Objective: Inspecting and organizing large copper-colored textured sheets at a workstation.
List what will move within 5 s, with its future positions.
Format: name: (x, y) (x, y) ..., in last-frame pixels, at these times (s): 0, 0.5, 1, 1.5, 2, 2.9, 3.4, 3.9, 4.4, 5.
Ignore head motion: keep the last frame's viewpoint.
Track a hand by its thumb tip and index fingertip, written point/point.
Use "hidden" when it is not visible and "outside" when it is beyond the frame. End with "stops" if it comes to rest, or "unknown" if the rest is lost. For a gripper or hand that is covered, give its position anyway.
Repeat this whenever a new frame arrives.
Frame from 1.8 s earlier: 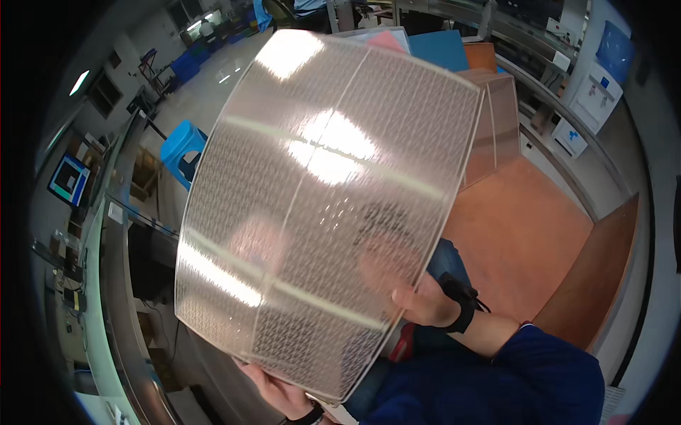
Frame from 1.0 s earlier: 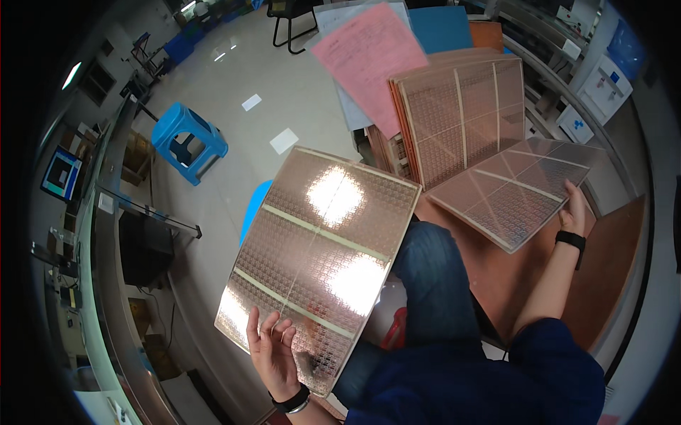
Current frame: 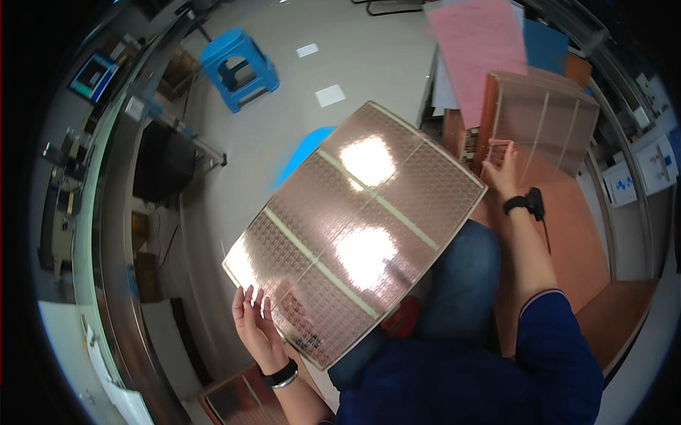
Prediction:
copper patterned sheet: (346, 226) (350, 234) (361, 227) (367, 220) (363, 232) (274, 186) (334, 210) (348, 223) (343, 232) (352, 208)
left hand: (245, 303)/(241, 289) (273, 314)/(273, 313) (265, 313)/(265, 307) (270, 312)/(259, 294) (253, 318)/(243, 304) (298, 299)/(279, 267) (261, 295)/(260, 271) (268, 292)/(264, 269) (262, 292)/(257, 274) (229, 314)/(253, 285)
right hand: (486, 160)/(513, 142) (482, 180)/(479, 169) (485, 174)/(483, 163) (525, 172)/(516, 164) (532, 188)/(526, 195) (436, 243)/(426, 216) (500, 183)/(472, 179) (481, 209)/(464, 196) (476, 221)/(454, 208) (472, 191)/(457, 163)

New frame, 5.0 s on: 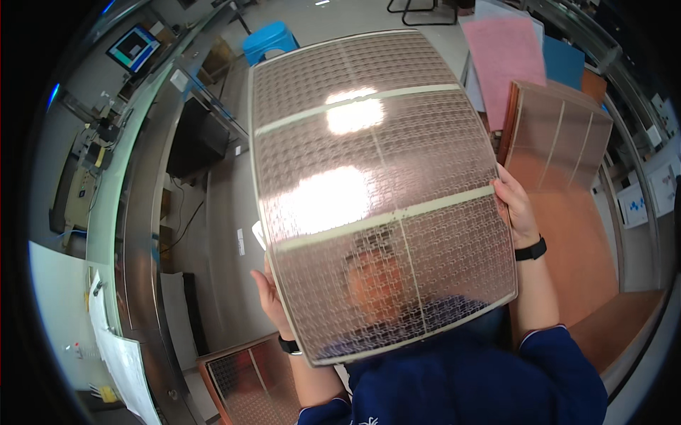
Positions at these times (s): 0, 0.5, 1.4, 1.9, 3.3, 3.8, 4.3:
copper patterned sheet: (383, 186) (392, 149) (388, 196) (405, 228) (347, 162) (381, 134) (426, 144)
left hand: (249, 272)/(280, 245) (278, 269)/(279, 262) (227, 289)/(230, 276) (257, 266)/(247, 255) (294, 275)/(288, 250) (284, 272)/(291, 250) (310, 269)/(319, 250)
right hand: (493, 178)/(481, 154) (559, 177)/(550, 160) (561, 185)/(553, 168) (553, 161)/(527, 164) (515, 239)/(497, 223) (511, 212)/(493, 198) (535, 181)/(518, 156)

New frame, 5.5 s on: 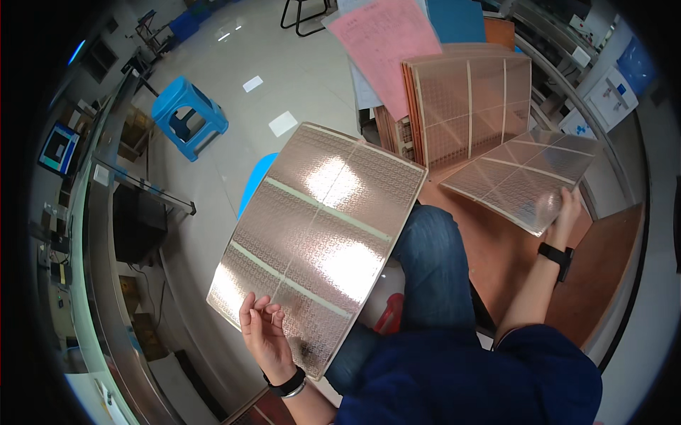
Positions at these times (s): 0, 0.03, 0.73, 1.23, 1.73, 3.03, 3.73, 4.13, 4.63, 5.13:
copper patterned sheet: (521, 178) (519, 178) (465, 103) stops
copper patterned sheet: (309, 239) (309, 239) (309, 239) (308, 252) (309, 245) (302, 260) (252, 223) (283, 221) (317, 185) (326, 212)
left hand: (253, 311)/(251, 295) (253, 309)/(252, 293) (233, 345)/(228, 337) (252, 339)/(251, 330) (244, 334)/(242, 323) (214, 347)/(203, 337) (259, 320)/(254, 291) (247, 323)/(243, 296) (240, 323)/(256, 287) (256, 316)/(256, 303)
right hand: (566, 186)/(569, 174) (559, 186)/(564, 175) (423, 147)/(418, 139) (421, 154)/(415, 152) (434, 148)/(424, 146) (444, 130)/(426, 140) (402, 185)/(386, 173) (444, 144)/(402, 146) (436, 166)/(421, 152) (508, 134)/(489, 120)

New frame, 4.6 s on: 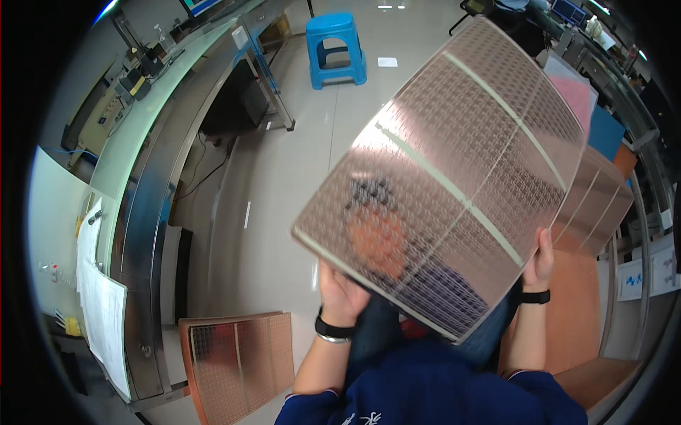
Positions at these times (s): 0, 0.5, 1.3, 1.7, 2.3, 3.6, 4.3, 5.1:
copper patterned sheet: (463, 186) (454, 210) (439, 233) (447, 233) (461, 266) (395, 185) (442, 192) (456, 174)
left hand: (315, 250)/(353, 228) (333, 253)/(340, 242) (282, 252)/(286, 245) (278, 256)/(281, 248) (266, 235)/(273, 214) (310, 260)/(319, 248) (309, 261)/(346, 248) (289, 249)/(300, 239)
right hand: (543, 233)/(538, 216) (596, 244)/(590, 225) (569, 233)/(557, 225) (566, 233)/(552, 226) (594, 222)/(587, 214) (561, 236)/(541, 220) (530, 232)/(521, 213) (599, 247)/(591, 221)

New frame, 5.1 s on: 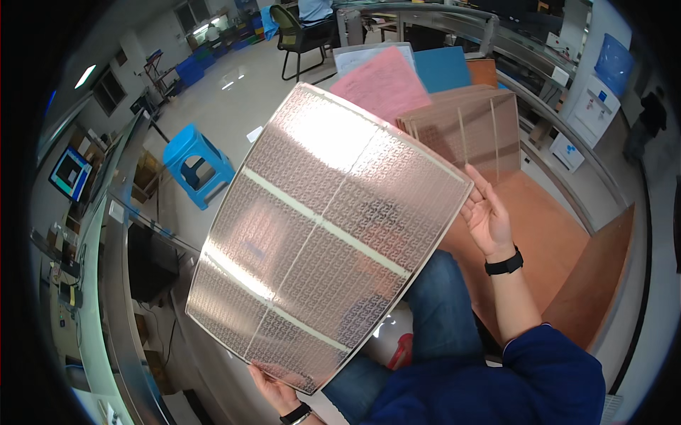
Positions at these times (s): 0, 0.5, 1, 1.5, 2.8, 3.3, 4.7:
copper patterned sheet: (314, 234) (343, 252) (416, 249) (398, 252) (362, 235) (377, 218) (462, 149)
left hand: (250, 368)/(252, 355) (228, 365)/(232, 350) (228, 343)/(219, 325) unknown
right hand: (492, 183)/(469, 166) (463, 201)/(450, 190) (515, 186)/(508, 177) (520, 211)/(504, 203) (514, 205)/(503, 193) (501, 223)/(479, 203) (460, 179)/(465, 166)

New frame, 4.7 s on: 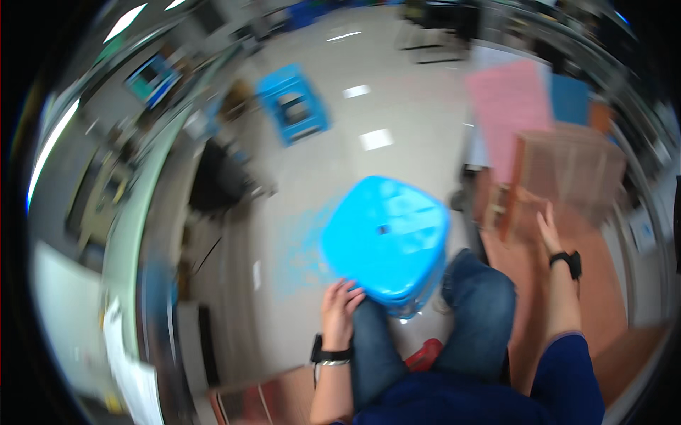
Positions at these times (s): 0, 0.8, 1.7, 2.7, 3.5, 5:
bundle of copper sheets: (261, 402) (261, 402) (266, 424) (272, 423) (267, 389) (345, 337)
left hand: (343, 288)/(344, 278) outside outside outside outside (347, 401)/(358, 399)
right hand: (545, 214)/(553, 203) (406, 197)/(400, 180) (351, 281)/(337, 267) (353, 279)/(339, 266) (292, 381)/(271, 366) (275, 360)/(276, 337)

